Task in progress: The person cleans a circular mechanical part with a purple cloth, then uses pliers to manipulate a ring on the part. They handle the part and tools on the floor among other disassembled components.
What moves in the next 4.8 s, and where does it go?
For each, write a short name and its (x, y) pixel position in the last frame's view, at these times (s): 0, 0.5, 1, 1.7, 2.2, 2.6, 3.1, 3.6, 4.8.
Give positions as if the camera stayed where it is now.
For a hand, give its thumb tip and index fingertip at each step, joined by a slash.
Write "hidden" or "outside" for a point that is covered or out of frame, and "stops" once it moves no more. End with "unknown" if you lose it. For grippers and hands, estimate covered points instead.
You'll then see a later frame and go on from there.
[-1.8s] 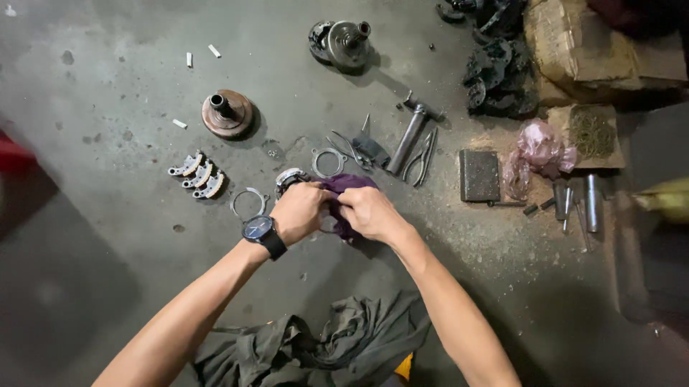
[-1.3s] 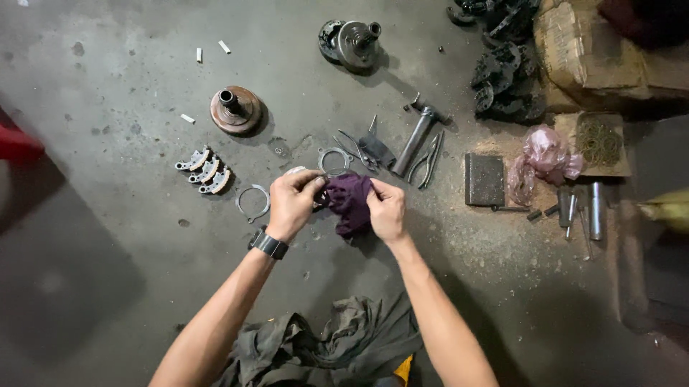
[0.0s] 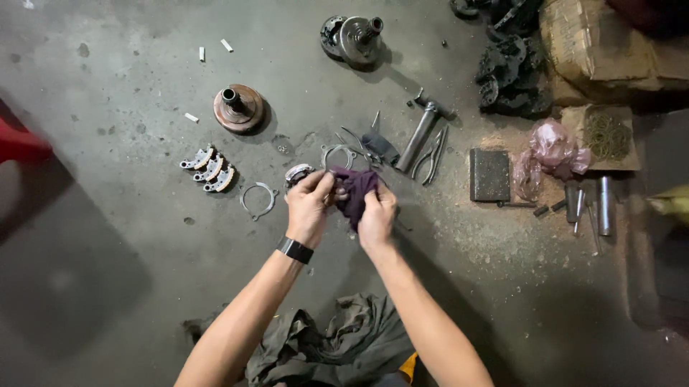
purple cloth: (355, 193) (360, 200) (378, 200) (398, 191) (369, 202) (348, 196) (357, 194) (354, 194) (368, 196)
plain thin metal ring: (342, 188) (348, 192) (342, 161) (327, 156) stops
dark metal ring with tabs: (257, 200) (257, 200) (257, 200) (252, 196) (266, 206) (337, 226) (345, 227) (348, 223) (332, 195)
left hand: (330, 177)/(335, 172) (339, 193)/(342, 185) (339, 167)/(337, 162) (244, 204)/(229, 204) (260, 205)/(261, 201) (324, 207)/(328, 203) (329, 209)/(335, 201) (331, 203)/(337, 196) (306, 189)/(309, 184)
right hand: (368, 181)/(359, 182) (374, 190)/(368, 184) (410, 194)/(402, 185) (438, 180)/(418, 176) (384, 195)/(379, 184) (342, 199)/(341, 196) (345, 205)/(341, 202) (347, 196)/(352, 202) (379, 177)/(365, 181)

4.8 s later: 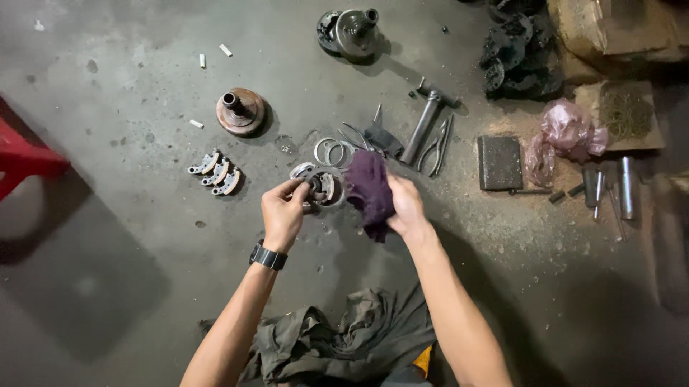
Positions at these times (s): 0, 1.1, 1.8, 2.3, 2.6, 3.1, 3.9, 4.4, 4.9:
purple cloth: (369, 190) (359, 194) (364, 195) (359, 193) (381, 189) (361, 192) (357, 191) (355, 187) (366, 196)
dark metal ring with tabs: (326, 190) (336, 201) (342, 199) (345, 208) (340, 195) (345, 202) (352, 212) (346, 213) (336, 197)
left hand: (307, 186)/(310, 181) (319, 190)/(321, 183) (332, 196)/(332, 186) (328, 200)/(327, 189) (324, 192)/(323, 185) (327, 199)/(324, 190) (334, 206)/(336, 194) (336, 207)/(337, 198) (320, 193)/(323, 190)
right hand: (380, 169)/(366, 175) (351, 186)/(349, 189) (355, 176)/(359, 181) (351, 187)/(352, 186) (392, 166)/(382, 171) (359, 185)/(355, 180) (350, 184)/(356, 185) (343, 189)/(346, 189) (369, 173)/(362, 171)

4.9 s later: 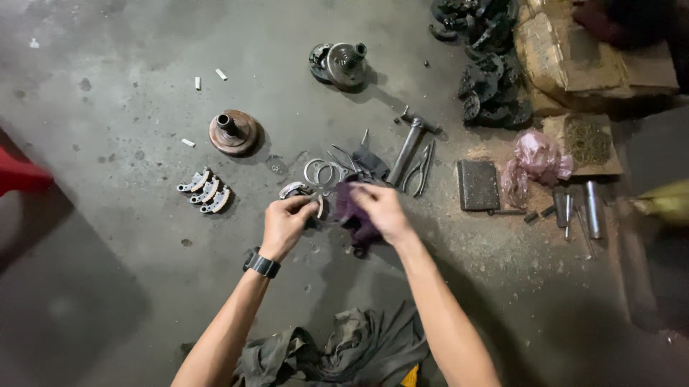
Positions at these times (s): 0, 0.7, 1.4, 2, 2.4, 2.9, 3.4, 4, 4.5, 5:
purple cloth: (355, 213) (348, 214) (346, 210) (380, 210) (493, 137) (599, 62) (599, 62) hidden hidden hidden
dark metal ring with tabs: (328, 211) (336, 212) (303, 220) (301, 221) (291, 211) (305, 211) (357, 224) stops
silver metal ring with tabs: (329, 175) (329, 175) (329, 175) (329, 175) (329, 175) (329, 175) (329, 175) (333, 170) (344, 167) (327, 208)
left hand: (315, 206)/(316, 204) (325, 222)/(324, 214) (290, 212)/(291, 217) (287, 215)/(289, 220) (276, 208)/(279, 213) (295, 219)/(298, 220) (303, 234)/(294, 180) (310, 234)/(294, 190) (313, 233)/(291, 190) (272, 211)/(273, 209)
right hand: (361, 188)/(354, 187) (349, 206)/(349, 200) (350, 238)/(357, 198) (391, 209)/(402, 198) (529, 126)/(544, 118) (389, 201)/(393, 190) (366, 210)/(376, 210) (341, 168)/(348, 164) (360, 164)/(365, 162) (343, 193)/(342, 190)

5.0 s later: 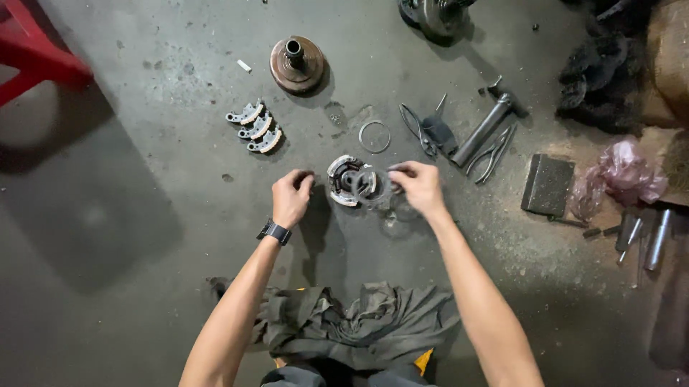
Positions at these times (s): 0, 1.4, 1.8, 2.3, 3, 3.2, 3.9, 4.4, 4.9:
plain thin metal ring: (375, 137) (375, 137) (375, 137) (372, 145) (345, 181) stops
silver metal ring with tabs: (371, 187) (345, 186) (344, 184) (344, 184) hidden hidden hidden hidden hidden
left hand: (310, 176)/(310, 173) (329, 188)/(315, 186) (331, 190)/(316, 187) (331, 187)/(316, 185) (326, 182)/(317, 184) (327, 185)/(316, 184) (326, 188)/(315, 186) (327, 189)/(316, 188) (319, 189)/(316, 184)
right hand: (393, 173)/(392, 169) (354, 177)/(358, 164) (362, 166)/(368, 157) (384, 138)/(394, 137) (363, 181)/(362, 175) (361, 183)/(367, 177) (359, 181)/(370, 178) (405, 200)/(410, 191) (413, 210)/(412, 200)

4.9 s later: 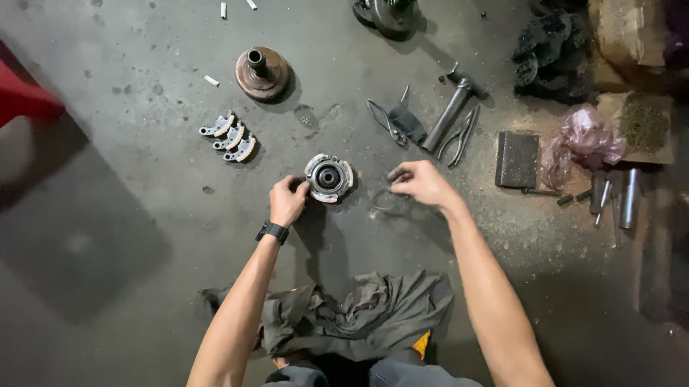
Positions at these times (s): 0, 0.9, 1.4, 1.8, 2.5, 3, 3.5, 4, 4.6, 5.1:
dark metal ring with tabs: (392, 201) (331, 178) (330, 178) hidden hidden hidden hidden hidden hidden hidden
small metal pliers: (386, 123) (386, 123) (386, 123) (386, 122) (406, 128) (377, 153) (343, 160) (342, 156) (363, 164) (361, 156)
tiny metal retaining clips: (305, 118) (305, 118) (305, 118) (299, 123) (300, 105) (320, 136) (330, 147) (329, 151) (291, 157) (292, 173)
left hand: (306, 183)/(303, 180) (309, 179)/(307, 180) (308, 181)/(304, 181) (295, 126)/(294, 121) (298, 103)/(293, 101) (318, 139)/(320, 135) (326, 150)/(325, 146) (330, 153)/(327, 150) (291, 169)/(291, 162) (319, 203)/(310, 199)
right hand: (397, 189)/(396, 181) (344, 169)/(347, 171) (342, 164)/(354, 161) (386, 138)/(397, 131) (412, 112)/(413, 112) (374, 140)/(368, 137) (341, 166)/(345, 175) (342, 161)/(349, 176) (361, 169)/(361, 180) (361, 167)/(361, 158)

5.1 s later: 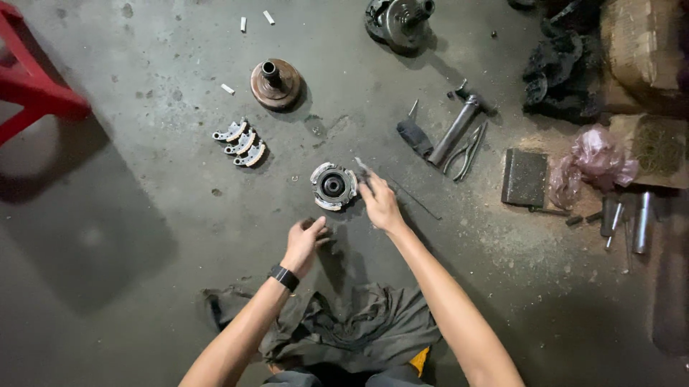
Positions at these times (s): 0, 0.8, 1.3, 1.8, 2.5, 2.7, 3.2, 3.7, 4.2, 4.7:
round clutch assembly: (334, 186) (343, 189) (345, 190) (347, 189) stops
small metal pliers: (365, 172) (366, 242) (359, 221) stops
tiny metal retaining clips: (294, 177) (294, 177) (294, 177) (294, 177) (292, 190) (292, 187) (300, 192) (330, 199) (337, 198) (345, 204)
left hand: (321, 217)/(313, 214) (341, 201)/(328, 195) (341, 202)/(333, 199) (343, 202)/(333, 197) (295, 193)/(288, 191) (295, 192)/(289, 189) (302, 193)/(297, 190) (327, 200)/(333, 198) (338, 201)/(335, 197) (348, 208)/(347, 201)
right hand: (363, 184)/(364, 174) (364, 250)/(362, 257) (355, 231)/(357, 240) (354, 228)/(361, 236) (356, 227)/(364, 237) (357, 227)/(363, 235) stops

